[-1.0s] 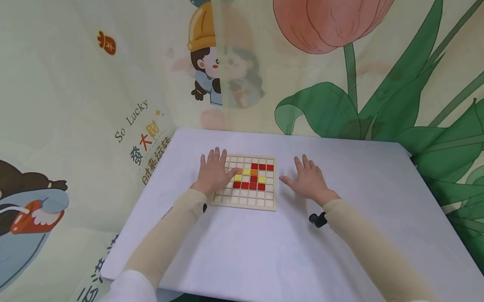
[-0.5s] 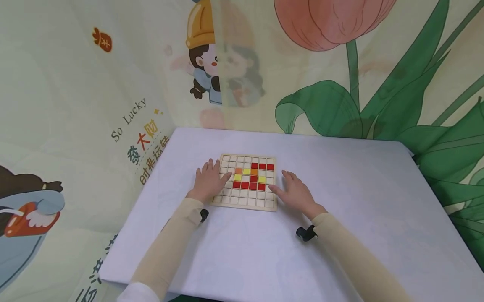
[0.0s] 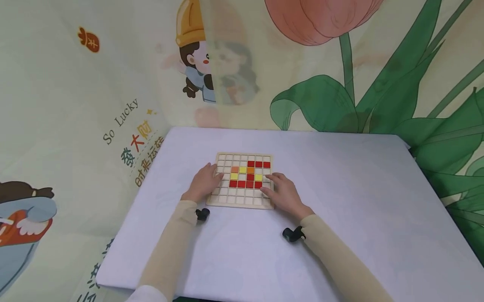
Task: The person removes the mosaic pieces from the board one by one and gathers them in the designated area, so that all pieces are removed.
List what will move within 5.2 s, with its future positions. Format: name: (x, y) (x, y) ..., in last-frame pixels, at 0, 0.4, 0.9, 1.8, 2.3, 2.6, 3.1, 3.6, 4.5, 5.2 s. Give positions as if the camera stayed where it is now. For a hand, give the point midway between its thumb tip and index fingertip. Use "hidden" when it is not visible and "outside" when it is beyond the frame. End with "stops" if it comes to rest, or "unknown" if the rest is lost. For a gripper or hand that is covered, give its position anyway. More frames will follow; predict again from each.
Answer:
red square mosaic tile: (258, 185) (258, 185) (258, 185) (258, 185) (258, 185) (258, 185) (263, 180) (276, 172) (282, 166) (282, 165)
left hand: (218, 168) (217, 172) (213, 178) stops
right hand: (263, 183) (260, 185) (258, 186) (258, 187) (257, 186) (256, 186) (262, 181) (276, 173) (283, 167) (283, 166)

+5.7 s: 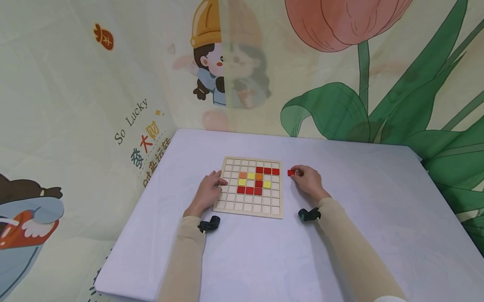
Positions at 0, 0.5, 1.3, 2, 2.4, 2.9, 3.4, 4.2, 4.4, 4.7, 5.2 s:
yellow square mosaic tile: (267, 185) (267, 185) (267, 185) (266, 184) (266, 184) (267, 184) (267, 185) (274, 181) (282, 179) (293, 176) (303, 174)
right hand: (292, 173) (294, 172) (280, 181) (268, 185) (267, 185) (266, 185) (267, 184) (274, 181) (283, 178) (294, 177) (305, 174)

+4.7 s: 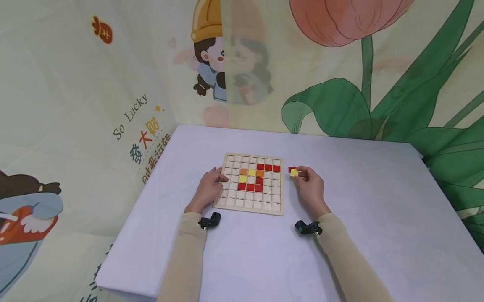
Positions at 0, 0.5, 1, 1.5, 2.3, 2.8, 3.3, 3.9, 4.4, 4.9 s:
yellow square mosaic tile: (294, 173) (304, 171) stops
right hand: (295, 174) (306, 171) (307, 170) (305, 169) (305, 170) (307, 167) (301, 164) (282, 167) (277, 168) (276, 169)

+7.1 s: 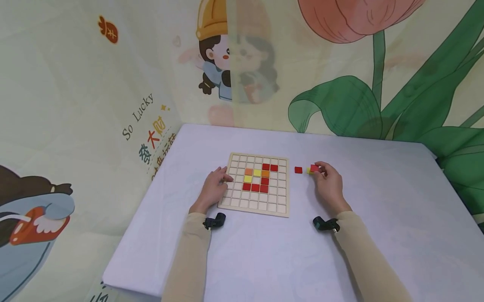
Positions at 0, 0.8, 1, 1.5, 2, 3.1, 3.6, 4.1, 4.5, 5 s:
red square mosaic tile: (314, 168) (323, 172) stops
right hand: (315, 168) (325, 172) (324, 171) (324, 172) (328, 171) (280, 178) (268, 189) (264, 189) stops

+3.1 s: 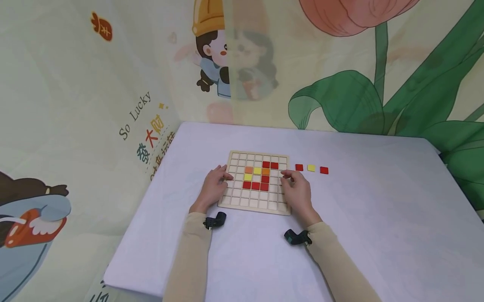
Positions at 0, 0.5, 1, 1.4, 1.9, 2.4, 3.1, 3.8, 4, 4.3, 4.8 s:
red square mosaic tile: (264, 187) (264, 187) (265, 187) (264, 186) (265, 187) (267, 186) (288, 178) (301, 177) stops
right hand: (281, 176) (268, 187) (264, 187) (263, 187) (263, 187) (265, 186) (288, 178) (301, 176) stops

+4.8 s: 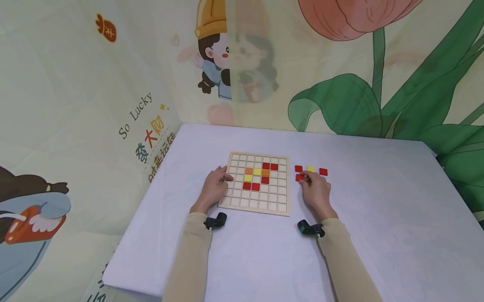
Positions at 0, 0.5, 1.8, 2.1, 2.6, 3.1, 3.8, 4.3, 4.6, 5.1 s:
red square mosaic tile: (265, 180) (265, 180) (265, 180) (265, 180) (265, 180) (265, 180) (265, 179) (265, 179) (266, 178) (280, 175)
right hand: (300, 177) (300, 176) (293, 175) (282, 178) (268, 181) (264, 180) (264, 179) (263, 179) (264, 179) (278, 174)

